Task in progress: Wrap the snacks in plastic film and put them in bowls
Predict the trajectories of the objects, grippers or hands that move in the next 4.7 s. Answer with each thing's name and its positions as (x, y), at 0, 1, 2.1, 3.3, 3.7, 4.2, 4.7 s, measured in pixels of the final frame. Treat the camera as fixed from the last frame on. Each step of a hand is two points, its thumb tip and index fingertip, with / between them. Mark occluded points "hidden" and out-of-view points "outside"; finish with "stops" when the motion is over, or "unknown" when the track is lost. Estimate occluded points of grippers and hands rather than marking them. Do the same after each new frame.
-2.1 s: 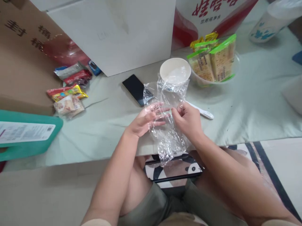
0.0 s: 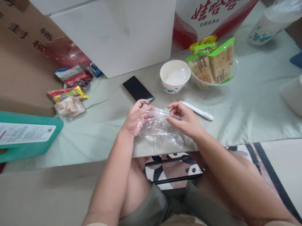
crumpled clear plastic film: (160, 127) (159, 122) (168, 118) (145, 87) (152, 87) (176, 105) (176, 116)
left hand: (151, 108)/(147, 104) (150, 108)/(150, 109) (162, 118)/(163, 113) (133, 92)/(129, 96) (147, 89)/(136, 94) (179, 106)/(173, 103) (178, 108)/(174, 108)
right hand: (167, 119)/(168, 109) (167, 117)/(169, 116) (174, 110)/(176, 109) (171, 117)/(171, 116) (166, 112)/(167, 107) (178, 110)/(179, 105) (184, 109)/(185, 95)

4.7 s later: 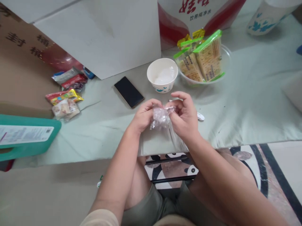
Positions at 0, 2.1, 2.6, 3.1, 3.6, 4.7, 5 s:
crumpled clear plastic film: (161, 118) hidden hidden hidden hidden (164, 71) (164, 71)
clear plastic film sheet: (66, 110) (66, 110) (66, 110) (72, 116) hidden (152, 100) (149, 101)
white and beige snack packets: (66, 109) (66, 109) (66, 109) (72, 115) hidden (152, 101) (149, 102)
white utility knife: (201, 117) (201, 117) (201, 117) hidden hidden (171, 106) (162, 109)
left hand: (164, 110)/(161, 109) (120, 105)/(120, 104) (68, 112)/(70, 123) (78, 114)/(84, 110) (124, 117)/(117, 126) (154, 108)/(145, 94) (147, 102)/(140, 94)
right hand: (168, 112)/(169, 96) (154, 81)/(152, 79) (78, 103)/(77, 100) (80, 121)/(62, 113) unknown

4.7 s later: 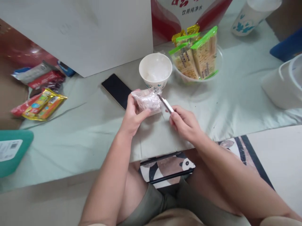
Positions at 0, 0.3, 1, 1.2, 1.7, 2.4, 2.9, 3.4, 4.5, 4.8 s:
clear plastic film sheet: (148, 100) (145, 101) (158, 110) (155, 109) (146, 117) (153, 119) (152, 120) (144, 135) (144, 135) (150, 135)
white and beige snack packets: (148, 101) (145, 103) (158, 111) (155, 109) (147, 118) (143, 142) stops
white utility knife: (168, 105) (159, 109) (175, 96) (186, 108) stops
left hand: (152, 109)/(140, 94) (144, 103)/(135, 94) (159, 121)/(151, 105) (151, 115)/(149, 109) (133, 118)/(133, 117) (119, 114)/(117, 108) (135, 122)/(137, 123) (123, 129)/(125, 132) (122, 122)/(122, 121) (139, 136)/(135, 124)
right hand: (173, 111)/(171, 114) (162, 116)/(166, 125) (174, 110)/(172, 99) (166, 116)/(162, 107) (155, 125)/(154, 117) (187, 108)/(183, 98) (171, 116)/(166, 118) (164, 135)/(161, 125) (148, 159)/(141, 162) (149, 167)/(147, 171)

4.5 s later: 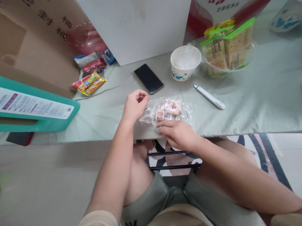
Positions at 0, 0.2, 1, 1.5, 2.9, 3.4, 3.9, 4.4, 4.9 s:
clear plastic film sheet: (166, 113) (170, 114) (170, 115) (161, 119) (170, 104) (174, 102) (173, 102) (167, 110) (175, 109)
white and beige snack packets: (169, 110) (169, 110) (169, 110) (169, 110) (239, 76) (259, 27) (253, 36) stops
left hand: (149, 99)/(149, 98) (161, 113)/(158, 105) (153, 112)/(152, 113) (148, 96)/(147, 103) (155, 93)/(153, 89) (160, 91)/(158, 89) (162, 89)/(161, 87) (151, 89)/(151, 94) (158, 89)/(156, 95)
right hand: (167, 133)/(160, 136) (167, 141)/(164, 144) (161, 142)/(154, 138) (163, 138)/(164, 142) (231, 77)/(225, 67) outside/(267, 12) (265, 37)/(266, 22) (192, 95)/(188, 97) (221, 76)/(215, 86)

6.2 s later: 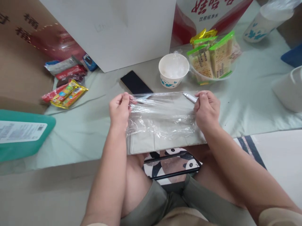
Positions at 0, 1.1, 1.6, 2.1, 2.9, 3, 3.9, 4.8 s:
clear plastic film sheet: (161, 118) (162, 118) (162, 120) (162, 120) (161, 119) (162, 119) (158, 116) (164, 111)
left hand: (130, 88)/(131, 100) (132, 90)/(129, 99) (134, 99)/(135, 103) (127, 93)/(131, 99) (134, 91)/(131, 101) (136, 93)/(130, 101) (119, 85)/(122, 96) (139, 103)/(137, 100)
right hand: (202, 88)/(196, 98) (196, 93)/(192, 100) (194, 94)/(190, 101) (193, 95)/(190, 102) (195, 94)/(192, 102) (196, 95)/(192, 101) (180, 102)/(185, 103) (194, 94)/(195, 96)

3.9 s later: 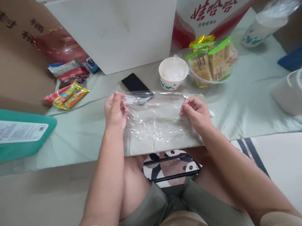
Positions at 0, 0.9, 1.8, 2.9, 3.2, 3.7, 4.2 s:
clear plastic film sheet: (158, 117) (163, 113) (163, 116) (160, 115) (160, 114) (158, 121) (170, 111)
left hand: (120, 87)/(122, 98) (139, 104)/(137, 101) (127, 95)/(131, 105) (130, 109)/(128, 102) (130, 106)/(128, 102) (138, 117)/(142, 103) (135, 95)/(159, 96)
right hand: (180, 104)/(184, 105) (193, 97)/(194, 98) (204, 94)/(201, 108) (186, 104)/(193, 99) (192, 103)/(198, 96) (184, 111)/(184, 94) (179, 103)/(180, 106)

